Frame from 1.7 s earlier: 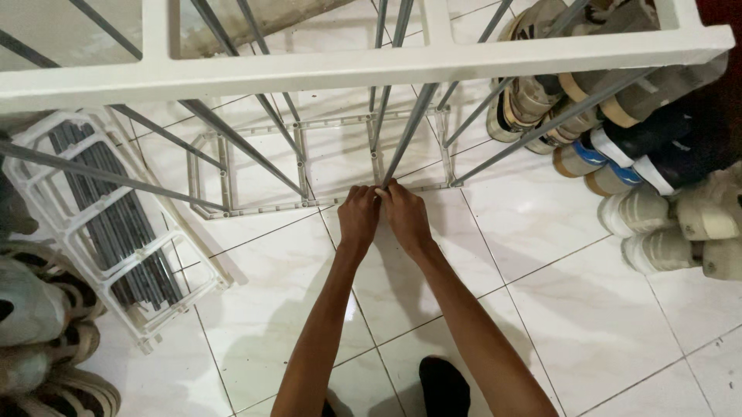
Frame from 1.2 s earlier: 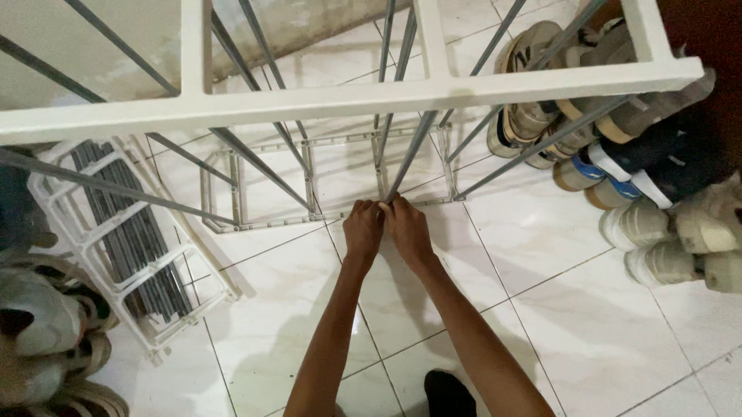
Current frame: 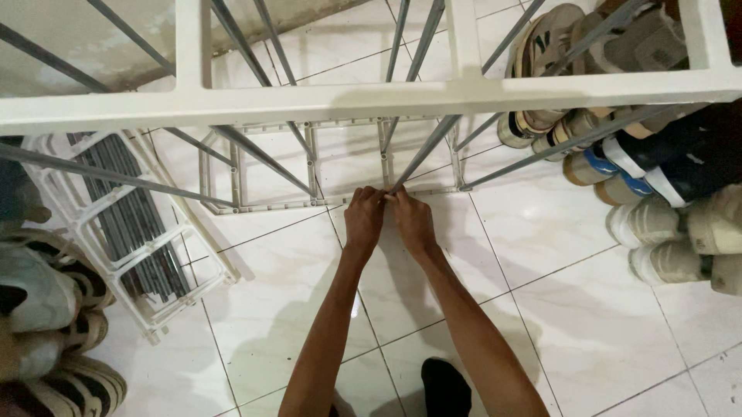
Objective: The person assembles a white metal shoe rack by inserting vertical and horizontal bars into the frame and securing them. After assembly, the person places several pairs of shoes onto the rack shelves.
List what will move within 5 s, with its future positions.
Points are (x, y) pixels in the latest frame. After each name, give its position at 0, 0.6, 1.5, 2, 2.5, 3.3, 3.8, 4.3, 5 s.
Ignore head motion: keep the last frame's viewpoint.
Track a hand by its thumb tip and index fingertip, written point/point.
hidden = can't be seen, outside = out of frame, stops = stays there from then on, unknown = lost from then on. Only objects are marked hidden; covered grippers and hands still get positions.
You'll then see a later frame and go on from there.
white shoe rack with gray bars: (348, 125) (349, 120) (348, 122) (348, 121) (341, 98) (342, 116) (349, 122) (360, 127) (363, 140)
left hand: (383, 201)/(384, 195) (381, 198)/(384, 195) (379, 201)/(385, 193) (372, 210)/(379, 196) (372, 227)/(383, 214) (392, 247)/(395, 236) (396, 251)/(398, 239) (407, 258)/(406, 247) (412, 278)/(409, 265)
right hand: (392, 197)/(391, 187) (391, 194)/(384, 178) (387, 195)/(391, 185) (385, 198)/(389, 185) (388, 199)/(395, 199) (402, 206)/(403, 212) (409, 201)/(416, 213) (421, 205)/(422, 216) (421, 213)/(424, 230)

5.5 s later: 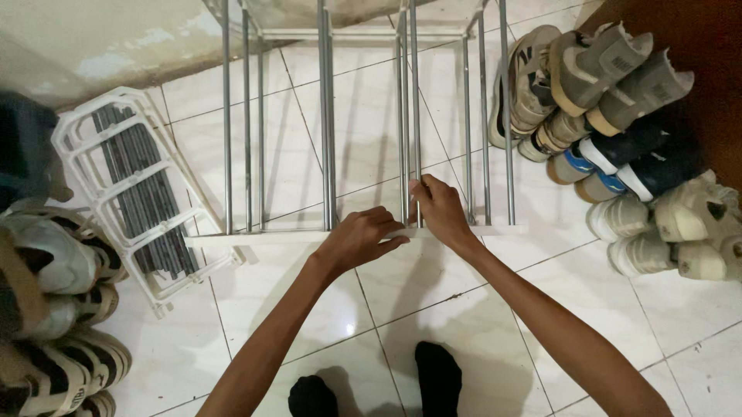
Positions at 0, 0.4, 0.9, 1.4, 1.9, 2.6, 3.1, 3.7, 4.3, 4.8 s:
white shoe rack with gray bars: (366, 125) (372, 130) (374, 135) (372, 141) (368, 143) (356, 148) (355, 163) (352, 158) (343, 143) (350, 145)
left hand: (404, 242)/(400, 230) (395, 241)/(388, 230) (396, 242)/(378, 237) (379, 236)/(358, 240) (362, 230)/(338, 236) (331, 227)/(311, 233) (278, 208)/(262, 220) (285, 217)/(271, 220) (252, 217)/(230, 188) (242, 215)/(237, 194)
right hand: (411, 180)/(418, 202) (408, 184)/(407, 201) (410, 198)/(409, 187) (399, 217)/(406, 197) (383, 221)/(393, 199) (357, 227)/(367, 203) (321, 241)/(336, 221) (301, 223)/(317, 213) (277, 185)/(296, 177) (272, 223)/(266, 203)

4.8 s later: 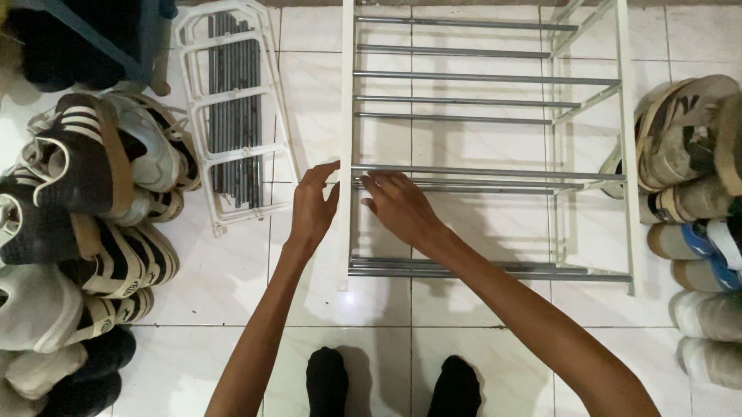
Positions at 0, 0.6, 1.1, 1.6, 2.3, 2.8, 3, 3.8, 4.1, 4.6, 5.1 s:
left hand: (338, 184)/(340, 162) (338, 186)/(345, 172) (341, 189)/(343, 173) (343, 187)/(345, 170) (343, 192)/(346, 178) (342, 193)/(346, 178) (343, 193)/(346, 179) (346, 199)/(350, 183) stops
right hand: (366, 201)/(366, 179) (366, 181)/(372, 193) (367, 189)/(361, 188) (356, 194)/(355, 187) (362, 192)/(365, 189) (363, 191)/(369, 191) (363, 190)/(368, 183) (359, 200)/(369, 191) (374, 216)/(377, 201) (397, 194)/(391, 205) (386, 187)/(394, 198)

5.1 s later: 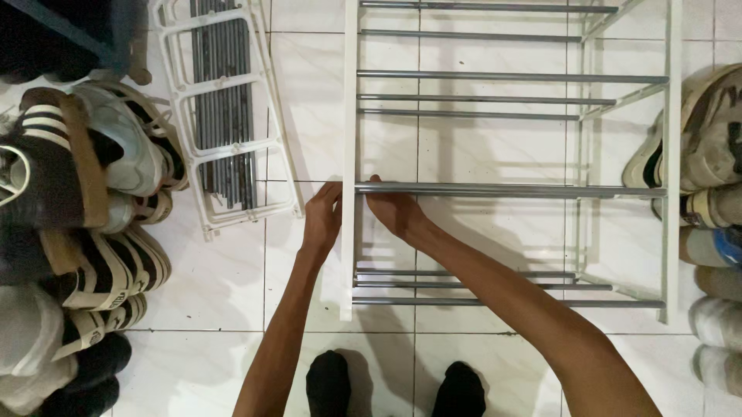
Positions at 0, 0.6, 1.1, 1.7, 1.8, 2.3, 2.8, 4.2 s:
left hand: (346, 197)/(351, 184) (343, 197)/(341, 198) (342, 202)/(344, 185) (340, 196)/(342, 179) (341, 196)/(343, 178) (340, 198)/(343, 181) (339, 199)/(343, 182) (345, 202)/(346, 189)
right hand: (388, 180)/(397, 192) (368, 193)/(374, 198) (370, 226)/(370, 208) (365, 196)/(366, 190) (363, 194)/(364, 191) (370, 196)/(367, 192) (365, 198)/(365, 198) (363, 201)/(364, 195)

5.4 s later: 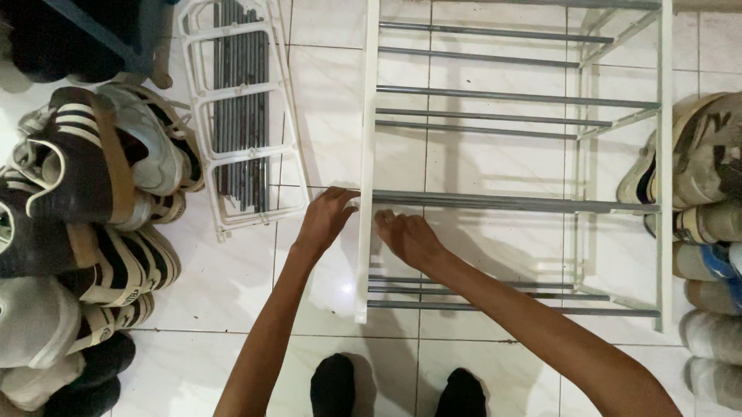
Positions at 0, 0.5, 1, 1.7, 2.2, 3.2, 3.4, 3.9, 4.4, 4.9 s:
white shoe rack with gray bars: (497, 160) (497, 161) (500, 163) (503, 163) (505, 167) (497, 170) (496, 170) (495, 171) (504, 180) (503, 184)
left hand: (355, 208)/(357, 192) (355, 206)/(357, 193) (359, 206)/(359, 195) (359, 208)/(360, 196) (360, 207)/(360, 195) (353, 204)/(356, 193) (351, 203)/(355, 193) (343, 203)/(346, 192) (362, 154)/(353, 143) (369, 172)/(352, 159)
right hand: (385, 232)/(387, 217) (387, 210)/(383, 208) (382, 210)/(377, 204) (376, 212)/(372, 203) (379, 211)/(372, 203) (371, 206)/(369, 198) (368, 203)/(371, 198) (375, 249)/(373, 232) (415, 220)/(427, 198) (412, 219)/(418, 218)

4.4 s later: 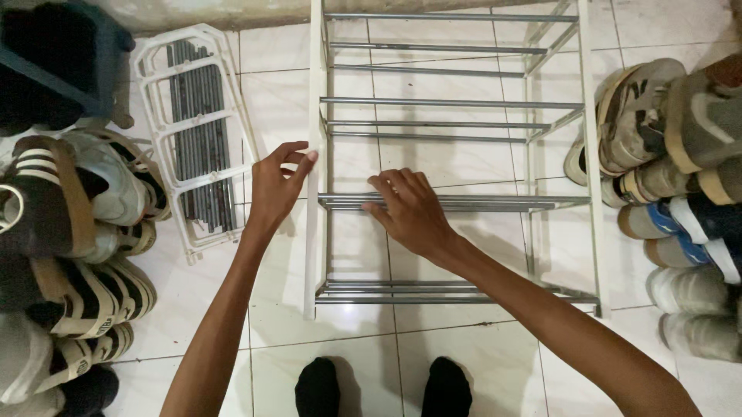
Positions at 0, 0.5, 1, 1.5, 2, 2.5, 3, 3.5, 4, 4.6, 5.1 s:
white shoe rack with gray bars: (443, 162) (445, 167) (448, 185) (444, 205) (443, 202) (445, 206) (449, 203) (450, 203) (449, 203) (454, 208) (459, 208)
left hand: (314, 155)/(307, 147) (324, 172)/(309, 161) (326, 184)/(311, 194) (294, 175)/(297, 181) (308, 193)/(307, 176) (309, 199)/(316, 183) (314, 196)/(318, 184) (309, 198)/(316, 187) (313, 199)/(316, 183) stops
right hand: (366, 207)/(375, 186) (366, 207)/(373, 207) (373, 235)/(382, 237) (371, 254)/(385, 257) (343, 201)/(357, 198) (351, 189)/(345, 182) (355, 187)/(352, 184) (350, 186)/(350, 182) (351, 187)/(350, 182) (347, 203)/(343, 189) (345, 200)/(344, 199)

